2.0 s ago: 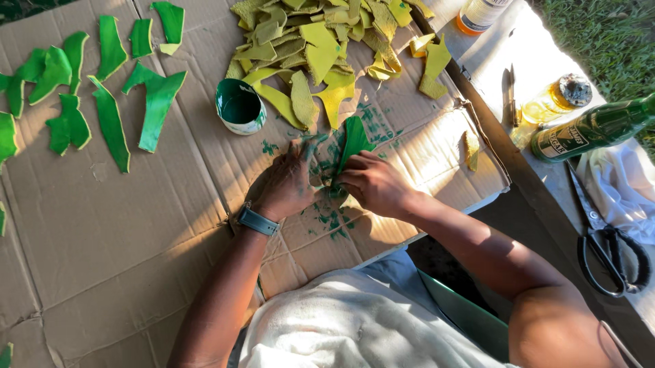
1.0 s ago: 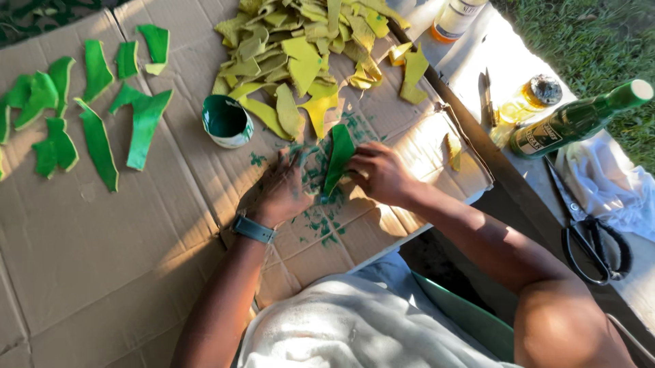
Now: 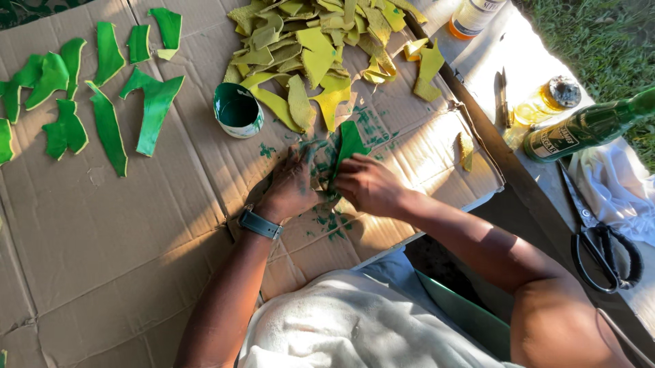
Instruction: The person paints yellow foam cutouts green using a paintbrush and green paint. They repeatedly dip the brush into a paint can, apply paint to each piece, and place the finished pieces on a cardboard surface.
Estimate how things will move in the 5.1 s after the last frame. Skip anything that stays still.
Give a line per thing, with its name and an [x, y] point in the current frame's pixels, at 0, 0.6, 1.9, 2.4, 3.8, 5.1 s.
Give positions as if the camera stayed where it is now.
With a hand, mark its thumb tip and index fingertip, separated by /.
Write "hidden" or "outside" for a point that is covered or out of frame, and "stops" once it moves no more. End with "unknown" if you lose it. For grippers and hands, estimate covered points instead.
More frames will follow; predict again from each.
tapered green-painted foam cutout: [348, 145] [347, 148] [347, 147] [352, 150] [367, 142] [346, 197]
small green-stained paint sponge: hidden hidden [362, 113] [373, 92] hidden [400, 105]
left hand: [322, 193]/[316, 140] [317, 190]/[314, 141] [323, 192]/[314, 140] [324, 194]/[315, 141] [324, 191]/[320, 152] [316, 221]/[314, 211]
right hand: [342, 186]/[342, 183] [360, 161]/[354, 157] [357, 132]/[356, 127] [373, 90]/[369, 86] [354, 187]/[354, 183] [401, 115]/[400, 102]

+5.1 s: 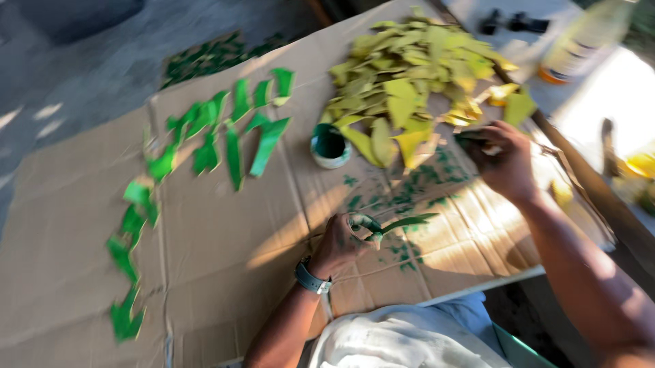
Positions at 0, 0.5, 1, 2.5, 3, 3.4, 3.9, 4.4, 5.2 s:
tapered green-painted foam cutout: [407, 222] [200, 198] [204, 190] stops
broad angular yellow foam cutout: [401, 100] [401, 100] [401, 100] [433, 184] [439, 182] [473, 163] [417, 179] [401, 189] [440, 153]
small green-stained paint sponge: [467, 138] [451, 136] [468, 124] [434, 118] [467, 131] [518, 114] [498, 112] [392, 134] [501, 114]
left hand: [377, 241]/[376, 232] [206, 224]/[190, 226] [331, 207]/[319, 187] [408, 243]/[414, 224] [431, 206]/[440, 193] [436, 170]/[439, 168] [399, 208]/[411, 187] [387, 226]/[398, 200] [421, 171]/[429, 156]
right hand: [468, 148]/[466, 136] [449, 136]/[451, 132] [467, 125]/[467, 120] [433, 128]/[430, 127] [464, 118]/[464, 117] [517, 113]/[516, 113] [495, 113]/[494, 112] [398, 146]/[390, 138] [502, 113]/[498, 112]

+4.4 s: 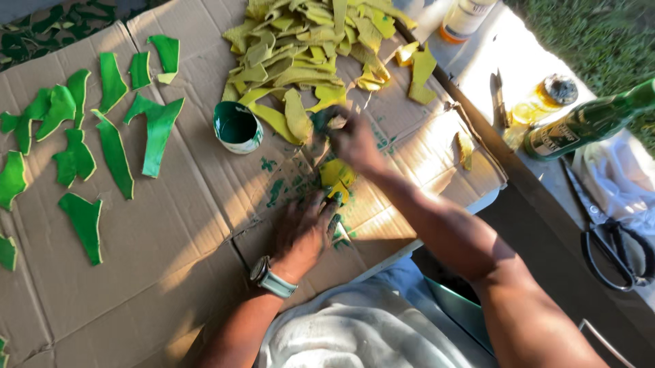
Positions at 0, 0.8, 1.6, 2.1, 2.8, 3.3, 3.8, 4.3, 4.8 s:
broad angular yellow foam cutout: [337, 178] [374, 138] [374, 94] [355, 118] [359, 131] [366, 137] [374, 141] [380, 134] [359, 140]
small green-stained paint sponge: [321, 121] [425, 92] [401, 33] [361, 44] [351, 80] [359, 83] [365, 73] [375, 68] [398, 43]
left hand: [328, 221]/[337, 192] [357, 161]/[364, 145] [365, 111]/[345, 100] [351, 155]/[347, 113] [385, 151]/[378, 139] [381, 155]/[381, 147] [369, 169]/[368, 170] [380, 180]/[383, 150] [362, 148]/[367, 146]
right hand: [329, 133]/[319, 125] [427, 92]/[423, 90] [407, 34]/[407, 27] [363, 51]/[365, 43] [354, 81]/[354, 75] [361, 84]/[360, 78] [371, 79]/[367, 71] [380, 77]/[378, 69] [396, 45]/[392, 35]

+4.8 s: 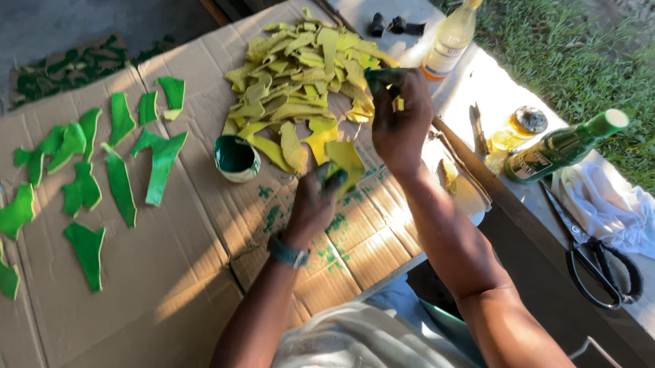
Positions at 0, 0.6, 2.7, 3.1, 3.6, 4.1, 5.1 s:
broad angular yellow foam cutout: [346, 164] [347, 163] [345, 191] [339, 191] [331, 186] stops
small green-stained paint sponge: [375, 79] [339, 114] [274, 64] [242, 131] [279, 112] [330, 177] [334, 168]
left hand: [349, 171]/[354, 169] [368, 180]/[362, 172] [324, 195]/[319, 176] [310, 220]/[317, 202] [314, 227]/[310, 208] [312, 221]/[315, 206] [307, 216]/[306, 182]
right hand: [373, 80]/[368, 72] [344, 121]/[342, 111] [314, 60]/[313, 55] [248, 136]/[242, 122] [284, 122]/[279, 109] [327, 177]/[330, 172] [338, 189]/[335, 183]

